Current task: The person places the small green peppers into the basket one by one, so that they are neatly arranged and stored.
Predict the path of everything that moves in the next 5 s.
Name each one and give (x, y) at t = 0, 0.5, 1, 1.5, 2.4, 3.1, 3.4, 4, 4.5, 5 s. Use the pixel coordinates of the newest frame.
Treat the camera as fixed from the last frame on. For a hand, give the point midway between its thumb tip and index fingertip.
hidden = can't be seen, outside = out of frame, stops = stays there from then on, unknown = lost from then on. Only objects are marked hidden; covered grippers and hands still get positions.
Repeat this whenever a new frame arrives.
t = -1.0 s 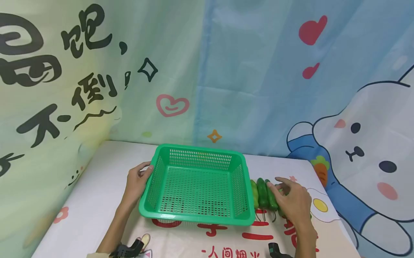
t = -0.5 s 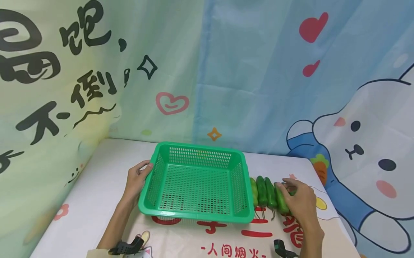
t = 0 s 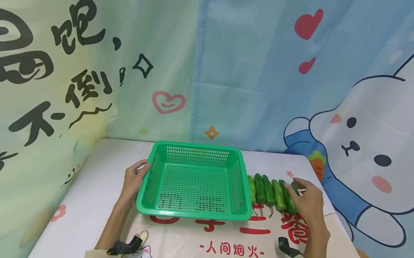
dark green pepper: (296, 191) (296, 191) (296, 191) (296, 191) (296, 195) (298, 197) (299, 197) (301, 198) (302, 196) (302, 194)
right hand: (292, 181) (298, 182) (302, 186) (301, 189) (300, 191) (302, 191) (303, 191) (306, 190) (309, 189) (309, 187)

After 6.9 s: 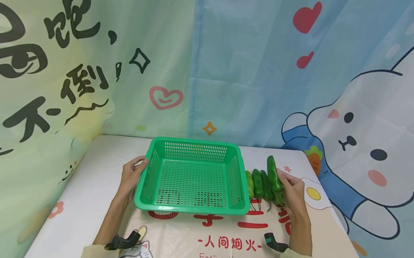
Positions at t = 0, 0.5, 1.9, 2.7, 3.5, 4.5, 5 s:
dark green pepper: (273, 174) (269, 171) (249, 171) (238, 170) (224, 170) (210, 171) (202, 172)
right hand: (280, 169) (276, 166) (257, 166) (246, 163) (231, 165) (218, 166) (210, 166)

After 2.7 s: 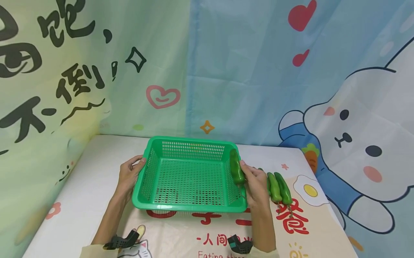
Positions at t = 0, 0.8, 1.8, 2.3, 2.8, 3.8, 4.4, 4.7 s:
dark green pepper: (236, 168) (222, 168) (208, 170) (200, 170) (190, 172) (170, 172) (158, 174) (154, 175)
right hand: (244, 161) (229, 163) (216, 164) (208, 165) (199, 166) (180, 164) (167, 166) (163, 168)

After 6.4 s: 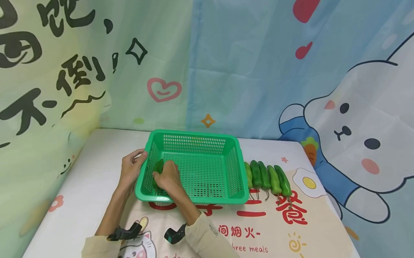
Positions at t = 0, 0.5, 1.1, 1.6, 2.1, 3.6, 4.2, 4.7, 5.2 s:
right hand: (164, 171) (165, 171) (178, 165) (191, 158) (218, 152) (281, 160) (293, 168) (292, 172) (289, 175)

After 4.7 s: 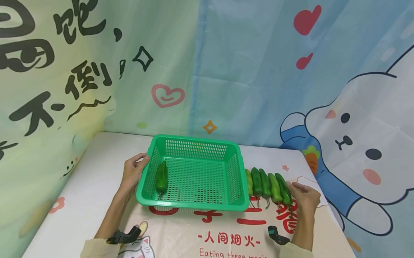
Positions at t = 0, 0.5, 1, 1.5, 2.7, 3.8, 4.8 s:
glossy green pepper: (284, 189) (284, 189) (284, 189) (285, 189) (288, 186) (283, 180) (270, 174)
right hand: (293, 181) (290, 184) (288, 185) (290, 184) (295, 182) (291, 175) (276, 171)

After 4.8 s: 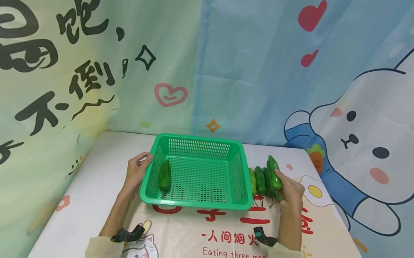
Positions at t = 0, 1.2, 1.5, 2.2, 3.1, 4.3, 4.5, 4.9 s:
glossy green pepper: (274, 173) (261, 170) (257, 169) (247, 167) (229, 165) (206, 168) (203, 168) (199, 168)
right hand: (280, 170) (266, 165) (263, 164) (254, 163) (236, 161) (213, 164) (210, 164) (206, 164)

